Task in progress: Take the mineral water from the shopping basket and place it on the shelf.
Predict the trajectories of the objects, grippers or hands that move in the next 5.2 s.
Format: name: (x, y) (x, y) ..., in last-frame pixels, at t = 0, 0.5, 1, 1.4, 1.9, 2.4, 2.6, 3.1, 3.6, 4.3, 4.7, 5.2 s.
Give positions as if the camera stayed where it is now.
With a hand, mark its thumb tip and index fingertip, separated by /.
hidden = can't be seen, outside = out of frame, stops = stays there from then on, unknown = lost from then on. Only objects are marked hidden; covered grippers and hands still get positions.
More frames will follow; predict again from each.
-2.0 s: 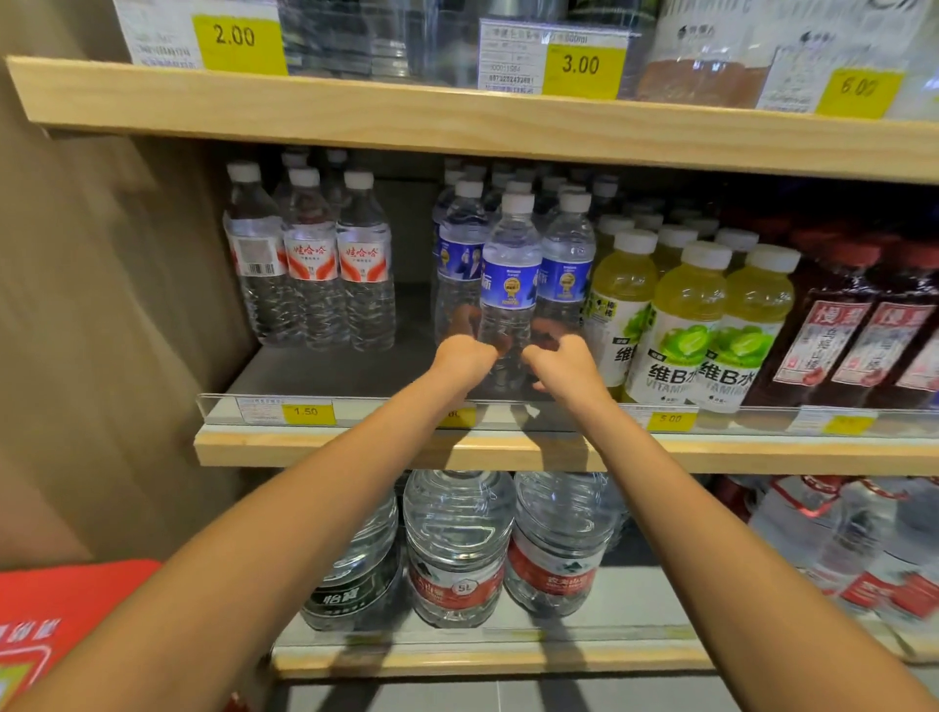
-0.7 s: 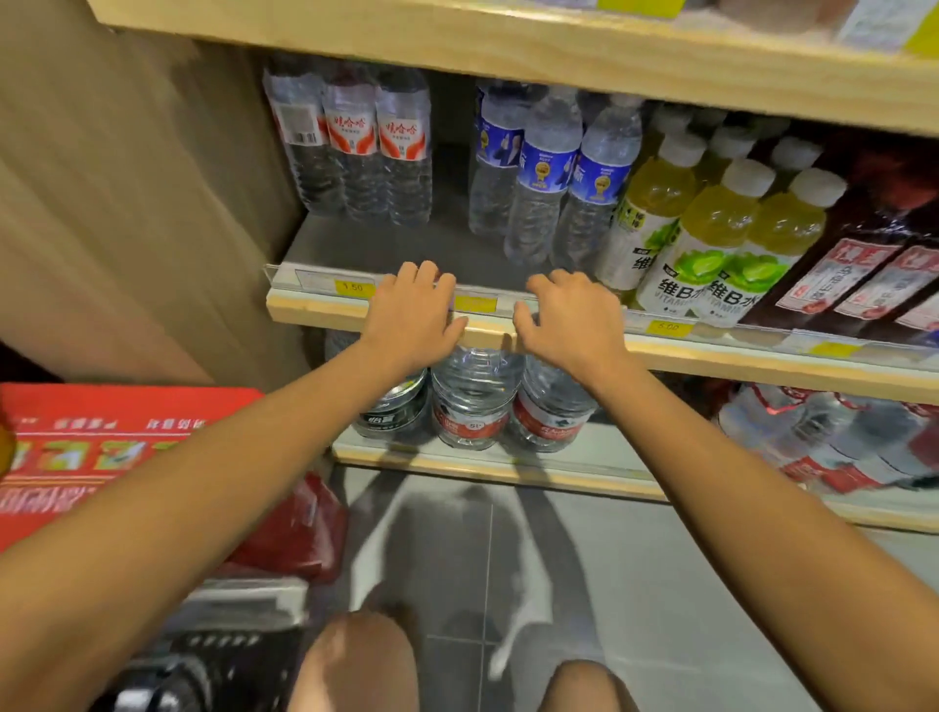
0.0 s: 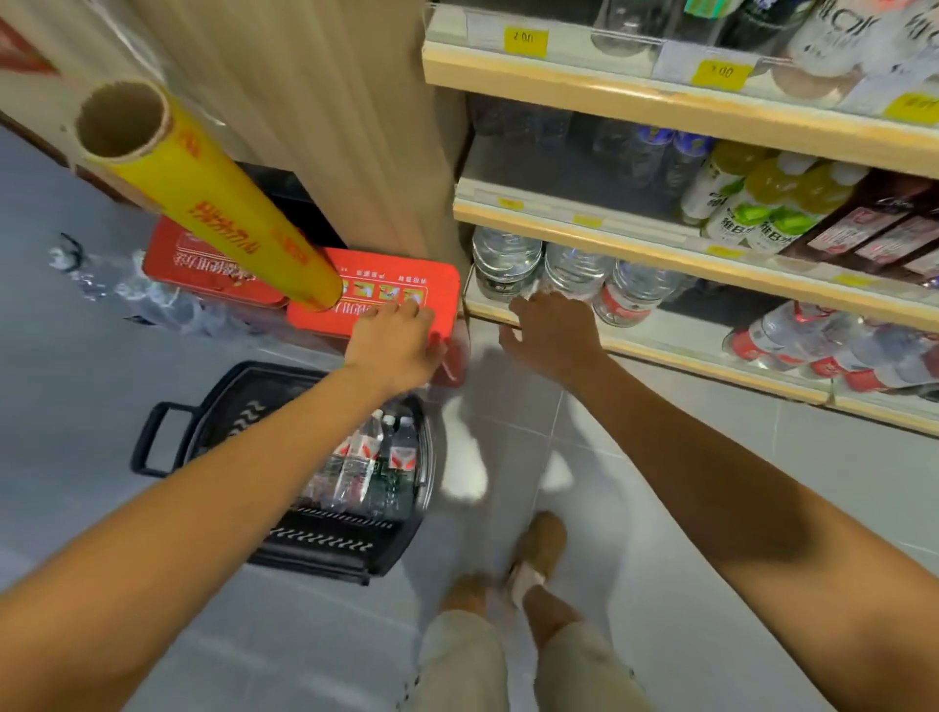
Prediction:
red-and-white-label water bottle: hidden (334, 451) (334, 451) (331, 445) (322, 463) (282, 469) (285, 472) (454, 387) (537, 277) (521, 191) (519, 178) (496, 125)
red-and-white-label water bottle: (359, 462) (359, 462) (359, 462) (357, 457) (355, 466) (311, 497) (323, 513) (556, 409) (632, 290) (585, 209) (582, 207) (568, 191)
left hand: (442, 337)/(424, 314) (249, 423)/(244, 408) (271, 463)/(273, 428) (320, 444)/(302, 411) (311, 461)/(301, 423) (256, 482)/(248, 429) (253, 497)/(246, 431) (463, 413)/(426, 340) (562, 275)/(519, 232) (539, 191)/(504, 167) (536, 179)/(501, 148) (505, 128)/(481, 110)
right hand: (502, 318)/(515, 304) (323, 402)/(344, 398) (309, 462)/(329, 449) (341, 450)/(379, 437) (339, 459)/(371, 448) (286, 485)/(335, 468) (295, 499)/(354, 478) (522, 396)/(591, 351) (600, 284)/(629, 269) (571, 203)/(587, 180) (571, 192)/(582, 175) (559, 173)/(572, 157)

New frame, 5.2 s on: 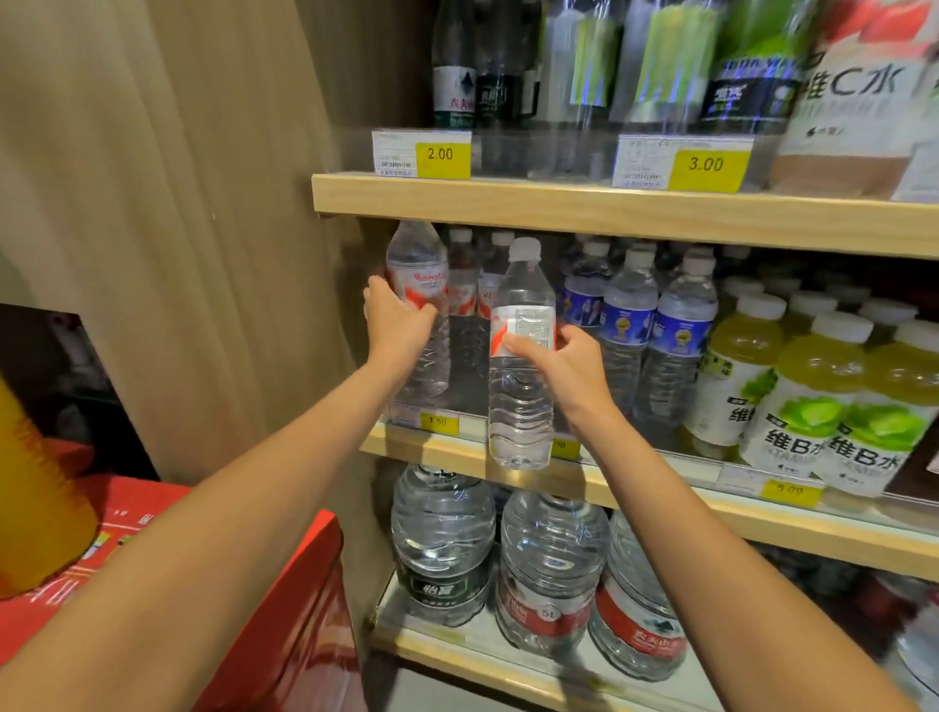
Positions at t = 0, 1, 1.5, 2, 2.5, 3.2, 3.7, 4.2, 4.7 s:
red-and-white-label water bottle: (420, 305) (409, 318) (406, 310) stops
red-and-white-label water bottle: (521, 355) (491, 358) (500, 363) (502, 362) (484, 350) (456, 325) (445, 312) stops
left hand: (430, 304)/(398, 283) (397, 358)/(380, 345) (390, 333)/(376, 304) (407, 326)/(397, 325) (485, 303)/(454, 296) (461, 320)/(440, 295) (435, 333)/(429, 307) (412, 335)/(406, 319) (410, 324)/(383, 303)
right hand: (505, 340)/(522, 325) (475, 346)/(495, 326) (484, 349)/(503, 330) (487, 351)/(506, 329) (468, 343)/(487, 321) (447, 359)/(474, 318) (435, 332)/(465, 307) stops

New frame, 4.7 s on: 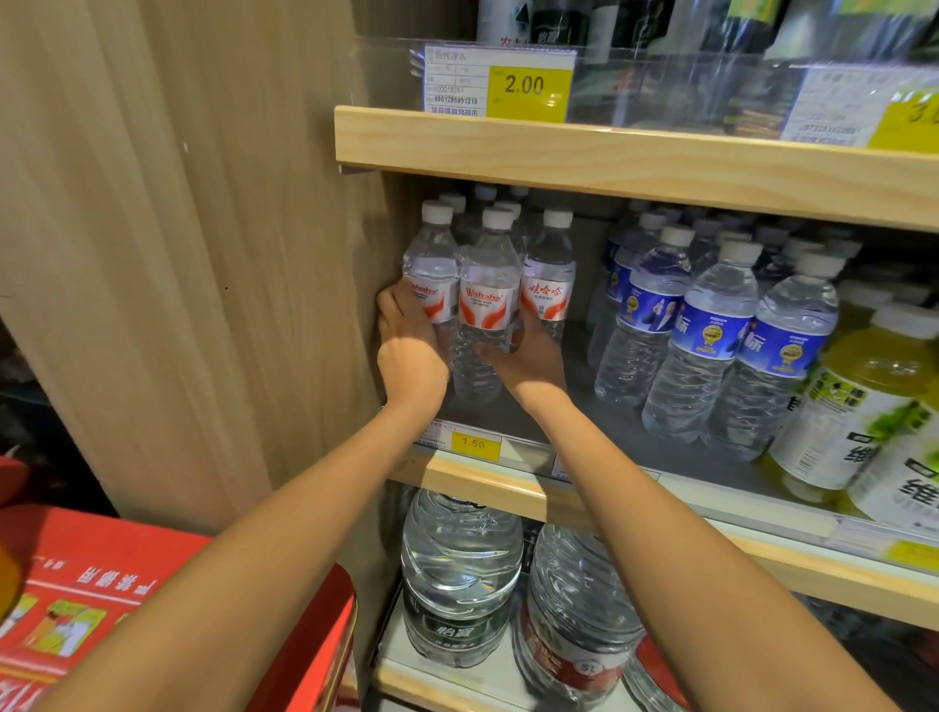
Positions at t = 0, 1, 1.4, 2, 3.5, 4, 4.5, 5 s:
left hand: (438, 319)/(406, 291) (488, 430)/(461, 384) (515, 503)/(485, 458) (496, 641)/(407, 503) unknown
right hand: (476, 334)/(507, 298) (521, 425)/(540, 387) (559, 497)/(572, 466) (743, 638)/(761, 594) unknown

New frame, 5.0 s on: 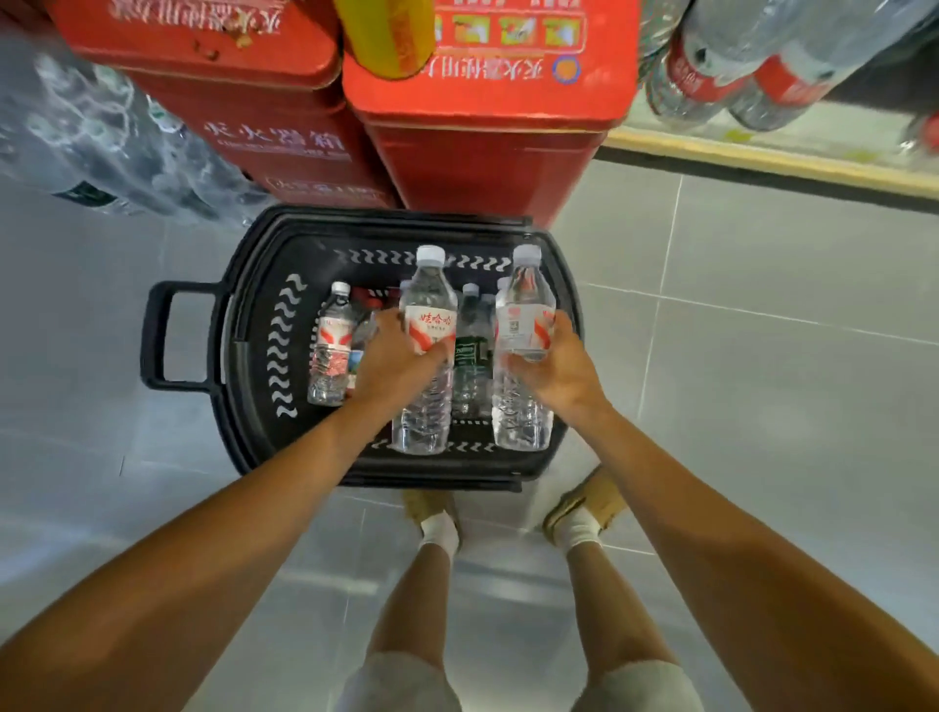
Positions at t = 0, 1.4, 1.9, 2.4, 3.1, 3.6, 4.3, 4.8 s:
red-and-white-label water bottle: (425, 349) outside outside outside outside outside outside outside
red-and-white-label water bottle: (524, 348) outside outside outside outside outside outside outside
left hand: (450, 342)/(413, 318) outside outside outside outside outside outside outside
right hand: (501, 355)/(534, 317) outside outside outside outside outside outside outside

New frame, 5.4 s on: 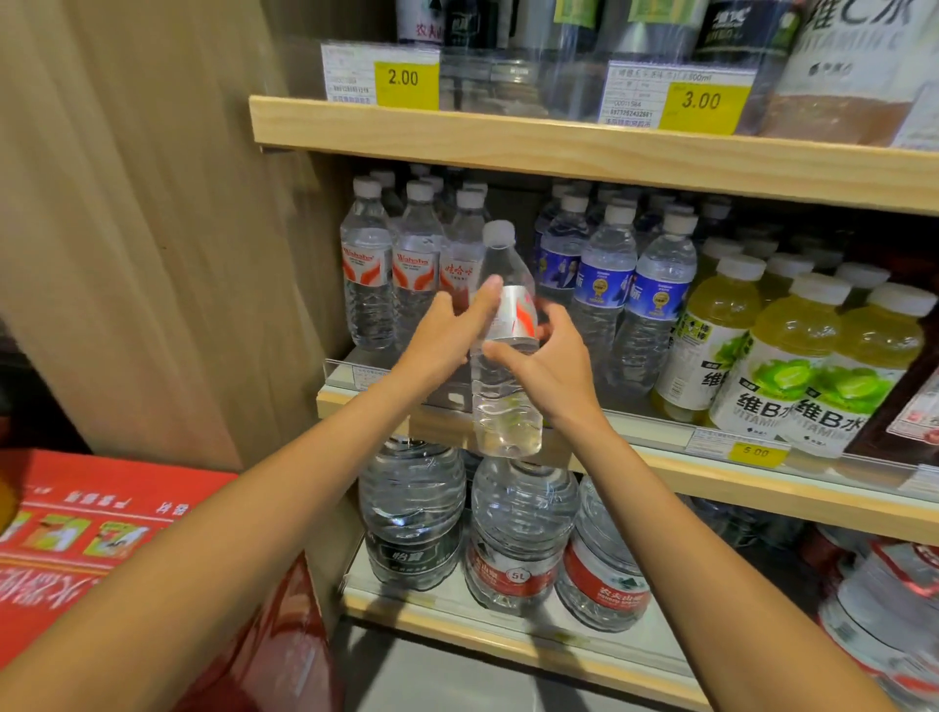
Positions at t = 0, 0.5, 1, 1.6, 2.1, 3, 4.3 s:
red-and-white-label water bottle: (505, 341) (394, 306) (365, 263) (348, 283) (345, 284) (341, 293) (341, 293)
left hand: (499, 278)/(468, 298) (400, 267)/(387, 263) (363, 256)/(347, 235) (343, 293)/(335, 259) (322, 294)/(324, 247) (446, 406)/(420, 396) unknown
right hand: (482, 341)/(524, 303) (387, 319)/(394, 300) (351, 283)/(370, 270) (337, 308)/(357, 317) (327, 308)/(357, 323) (491, 385)/(510, 372) unknown

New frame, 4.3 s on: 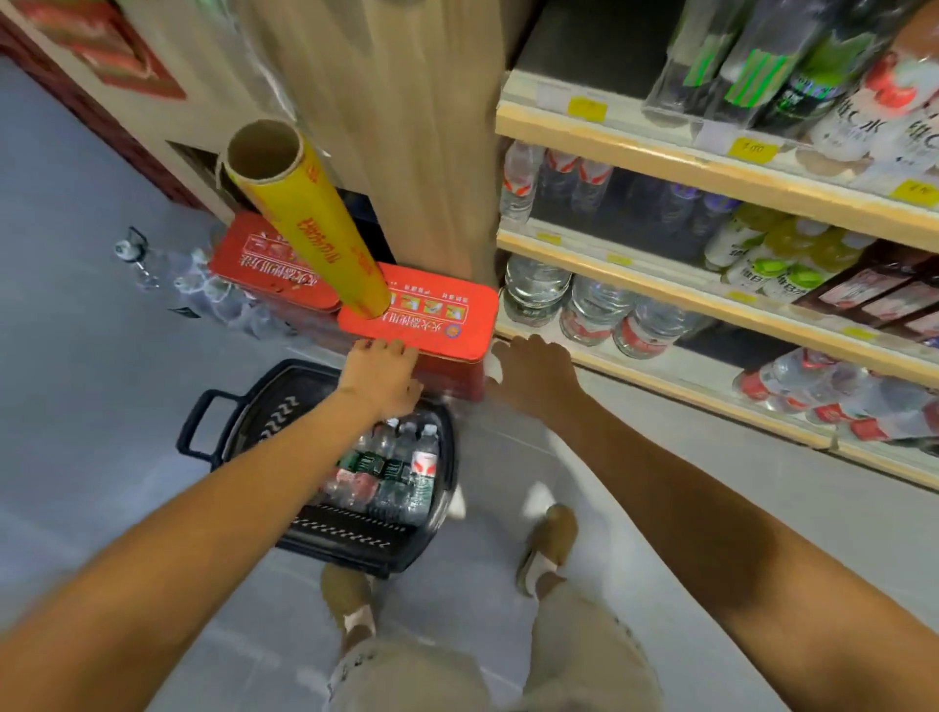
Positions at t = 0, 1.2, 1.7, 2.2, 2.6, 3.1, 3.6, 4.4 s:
red-and-white-label water bottle: hidden (302, 439) (308, 442) (362, 455) (358, 461) (319, 479) (434, 480) (617, 377)
red-and-white-label water bottle: (421, 474) (421, 474) (421, 474) (420, 469) (405, 472) (384, 493) (491, 504) (668, 385)
left hand: (420, 381)/(408, 350) (305, 453)/(296, 428) (317, 458)/(300, 426) (364, 469)/(350, 444) (362, 475)/(350, 452) (328, 496)/(317, 475) (450, 494)/(439, 473) (640, 391)/(629, 376)
right hand: (485, 372)/(499, 352) (320, 463)/(338, 451) (369, 473)/(391, 468) (405, 474)/(435, 471) (390, 474)/(415, 474) (353, 489)/(397, 483) (471, 489)/(483, 492) (656, 371)/(653, 359)

